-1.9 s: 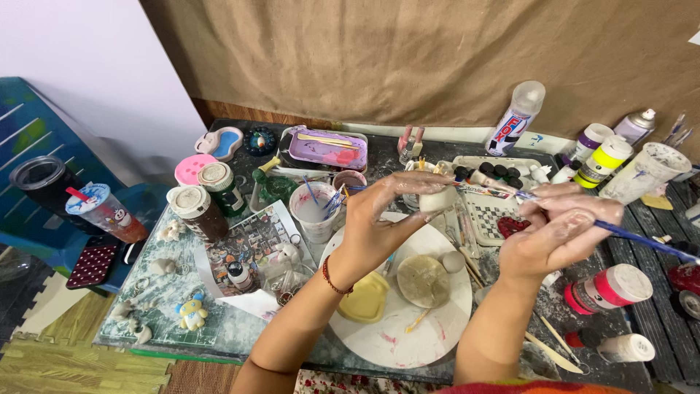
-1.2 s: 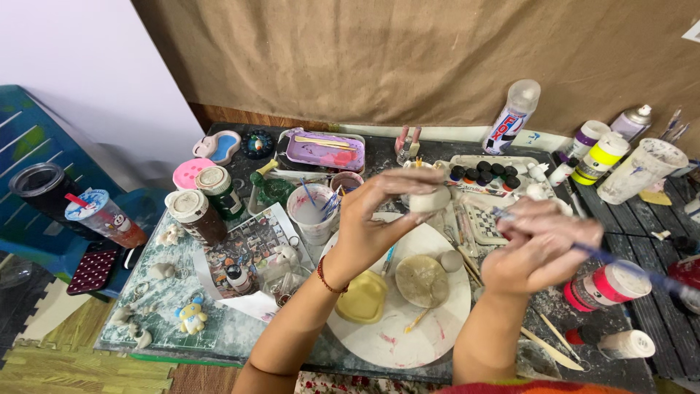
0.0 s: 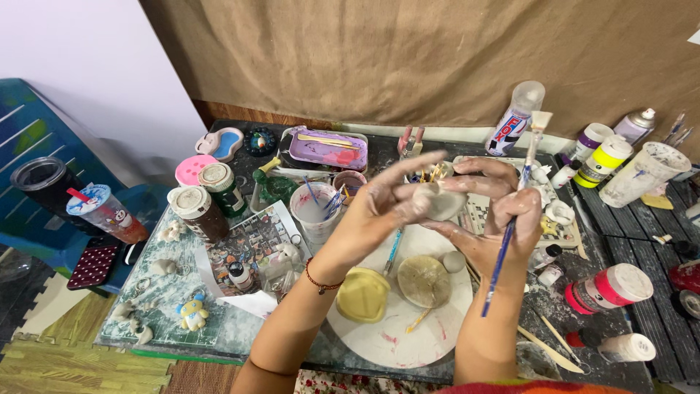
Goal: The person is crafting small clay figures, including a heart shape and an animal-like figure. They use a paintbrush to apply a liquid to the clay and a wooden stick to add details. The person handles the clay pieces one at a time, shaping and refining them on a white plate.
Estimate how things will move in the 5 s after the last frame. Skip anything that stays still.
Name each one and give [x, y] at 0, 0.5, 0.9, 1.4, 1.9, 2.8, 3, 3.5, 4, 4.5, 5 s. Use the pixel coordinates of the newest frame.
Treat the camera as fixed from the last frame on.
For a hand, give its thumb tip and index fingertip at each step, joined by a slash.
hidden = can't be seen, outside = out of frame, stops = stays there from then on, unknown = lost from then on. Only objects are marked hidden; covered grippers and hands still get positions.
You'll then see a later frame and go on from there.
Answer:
gray clay heart: [440, 201] [431, 198] [426, 189] [428, 191] [422, 184] [428, 191] [430, 194] [427, 194] [423, 187] [424, 180] [422, 180]
long dark blue paintbrush: [513, 216] [579, 223] [587, 249] [528, 274] [518, 267] [556, 252] [561, 239] [564, 236] [584, 255] [458, 284] [512, 270]
left hand: [424, 208]/[434, 158] [434, 218]/[445, 175] [427, 212]/[424, 149] [432, 212]/[422, 155] [423, 204]/[407, 148] [426, 209]/[429, 158] [427, 212]/[435, 163] [420, 213]/[432, 163] [428, 209]/[407, 135] [416, 200]/[418, 146] [418, 206]/[419, 154]
right hand: [415, 217]/[492, 191] [620, 247]/[560, 203] [552, 236]/[539, 215] [486, 251]/[512, 230] [471, 225]/[476, 223] [507, 237]/[513, 222] [507, 214]/[510, 211] [510, 219]/[508, 211] [549, 230]/[557, 220] [418, 241]/[438, 234] [461, 229]/[478, 223]

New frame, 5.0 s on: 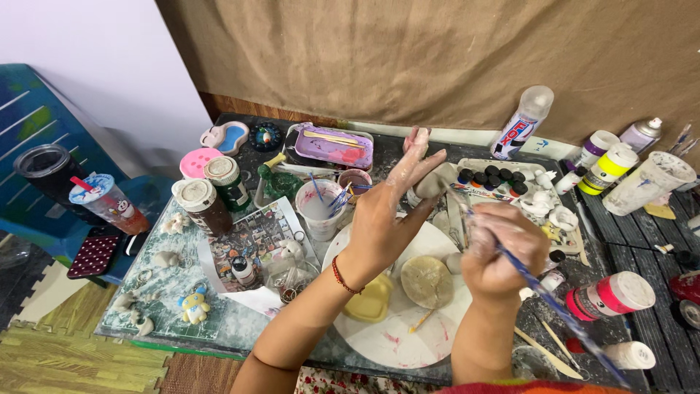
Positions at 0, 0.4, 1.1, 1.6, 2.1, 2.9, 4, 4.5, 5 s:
gray clay heart: [435, 181] [431, 178] [431, 179] [438, 191] [429, 173] [430, 170] [425, 169] stops
long dark blue paintbrush: [525, 274] [510, 287] [592, 249] [600, 226] [507, 252] [523, 263] [488, 259] [490, 245] [505, 238]
left hand: [429, 206]/[435, 154] [426, 198]/[419, 144] [435, 197]/[428, 141] [435, 204]/[451, 166] [398, 168]/[430, 151] [389, 160]/[430, 146] [365, 156]/[424, 142] [374, 158]/[426, 143] [373, 162]/[421, 140]
right hand: [475, 231]/[491, 225] [456, 249]/[467, 232] [575, 236]/[574, 228] [584, 209]/[604, 202] [467, 195]/[492, 211] [484, 199]/[502, 217] [426, 207]/[451, 214] [441, 201]/[461, 210] [457, 204]/[477, 211]

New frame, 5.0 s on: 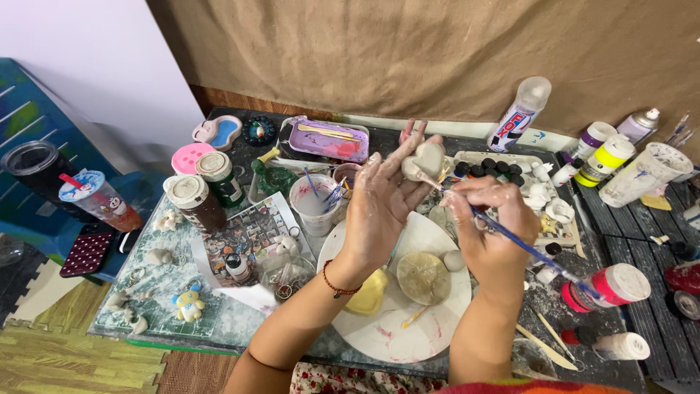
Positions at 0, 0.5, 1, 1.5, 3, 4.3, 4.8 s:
gray clay heart: [423, 163] [434, 169] [441, 173] [439, 173] [445, 186] [439, 189] [455, 207]
long dark blue paintbrush: [506, 233] [565, 203] [580, 216] [567, 216] [559, 258] [558, 255] [528, 226]
left hand: [372, 155]/[421, 133] [385, 157]/[432, 140] [394, 162]/[440, 145] [394, 164]/[439, 145] [448, 208]/[453, 154] [444, 198]/[435, 136] [457, 229]/[425, 131]
right hand: [458, 199]/[477, 206] [518, 187]/[523, 194] [532, 182]/[536, 196] [518, 186]/[522, 201] [527, 218]/[549, 217] [535, 216]/[544, 209] [455, 223]/[515, 219]

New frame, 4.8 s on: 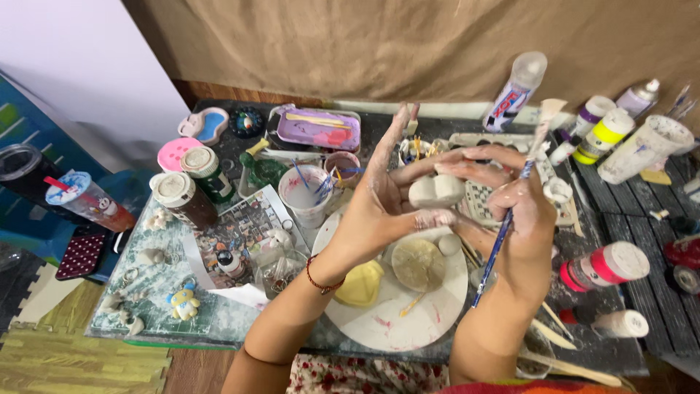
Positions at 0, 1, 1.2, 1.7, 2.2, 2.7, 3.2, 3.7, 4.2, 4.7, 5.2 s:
gray clay heart: [436, 192] [497, 301] [498, 306] [482, 307] [469, 310] [460, 311] [451, 312] [457, 318] [431, 308] [391, 307] [383, 310]
long dark blue paintbrush: [512, 208] [551, 326] [555, 331] [528, 331] [511, 331] [504, 334] [486, 335] [491, 328] [462, 317] [444, 291] [402, 232]
gray clay ball: [448, 244] hidden hidden [464, 268] [467, 284] [468, 302] [444, 284] [415, 297] [400, 288] [387, 280] [387, 280]
left hand: [439, 215]/[403, 112] [455, 258]/[449, 222] [452, 251]/[439, 231] [458, 274]/[477, 254] [466, 298]/[483, 271] [462, 326]/[470, 272] [440, 294]/[437, 250] [405, 313]/[409, 287] [392, 305]/[399, 275] [400, 330]/[393, 285] [390, 333]/[383, 290]
right hand: [437, 209]/[498, 202] [488, 304]/[533, 311] [490, 308]/[536, 318] [486, 309]/[512, 327] [472, 314]/[501, 330] [461, 319]/[496, 336] [442, 316]/[478, 324] [448, 321]/[487, 330] [427, 314]/[460, 319] [450, 287]/[450, 302] [422, 245]/[408, 217]

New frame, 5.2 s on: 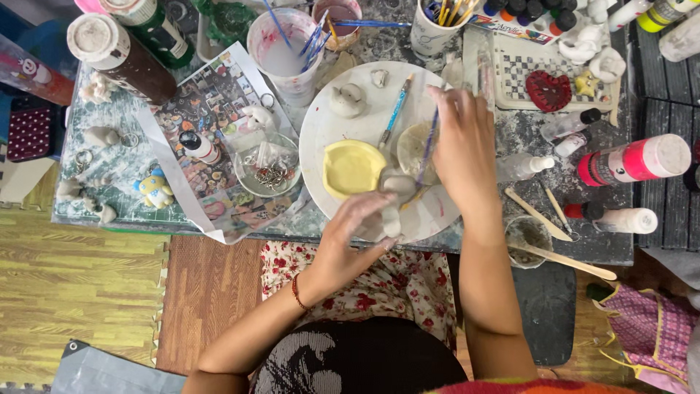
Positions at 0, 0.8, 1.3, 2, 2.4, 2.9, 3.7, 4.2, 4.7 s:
gray clay heart: [389, 220] [396, 226] [398, 230] [430, 208] [424, 217] [427, 224] [428, 218] [435, 219] [436, 245]
thin yellow sculpting stick: [412, 199] [437, 209] [452, 215] [540, 260] [496, 236] [486, 250] [471, 272] [506, 295] [497, 280]
left hand: [395, 243]/[391, 199] [369, 225]/[397, 204] [402, 253]/[399, 198] [433, 241]/[433, 168] [378, 162]/[436, 133] [400, 181]/[454, 166] [399, 172]/[423, 186] [404, 183]/[431, 190] [443, 270]/[460, 229]
right hand: [446, 133]/[434, 92] [423, 239]/[434, 215] [457, 249]/[465, 227] [423, 260]/[483, 245] [411, 239]/[457, 226] [541, 270]/[505, 257] [468, 267]/[481, 259] [500, 288]/[518, 284] [505, 279]/[517, 269]

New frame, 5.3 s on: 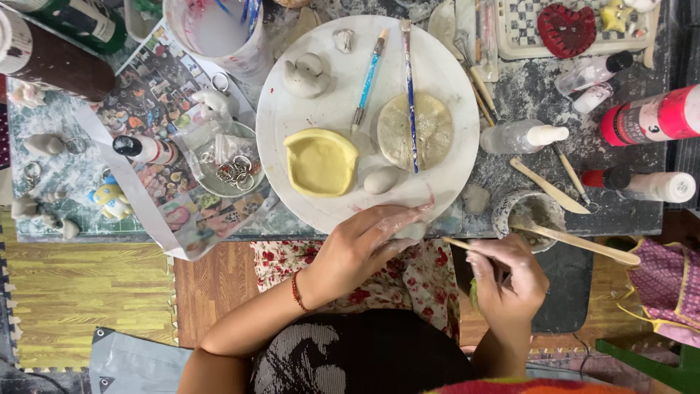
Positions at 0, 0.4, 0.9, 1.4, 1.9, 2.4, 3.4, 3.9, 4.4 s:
thin yellow sculpting stick: [464, 245] [455, 241] [442, 240] [448, 239] [442, 240] [440, 234] [435, 232] [434, 231] [432, 226]
left hand: [408, 250]/[417, 210] [405, 251]/[410, 199] [400, 252]/[409, 189] [396, 241]/[414, 201] [403, 249]/[411, 194] [402, 248]/[412, 191] [404, 248]/[417, 189] [404, 248]/[414, 197] [403, 247]/[413, 202]
right hand: [471, 249]/[483, 243] [451, 242]/[466, 230] [447, 240]/[455, 234] [457, 238]/[467, 235] [452, 243]/[460, 237] [447, 245]/[453, 235] [445, 243]/[448, 234] [444, 242]/[449, 235] [441, 237]/[442, 227]

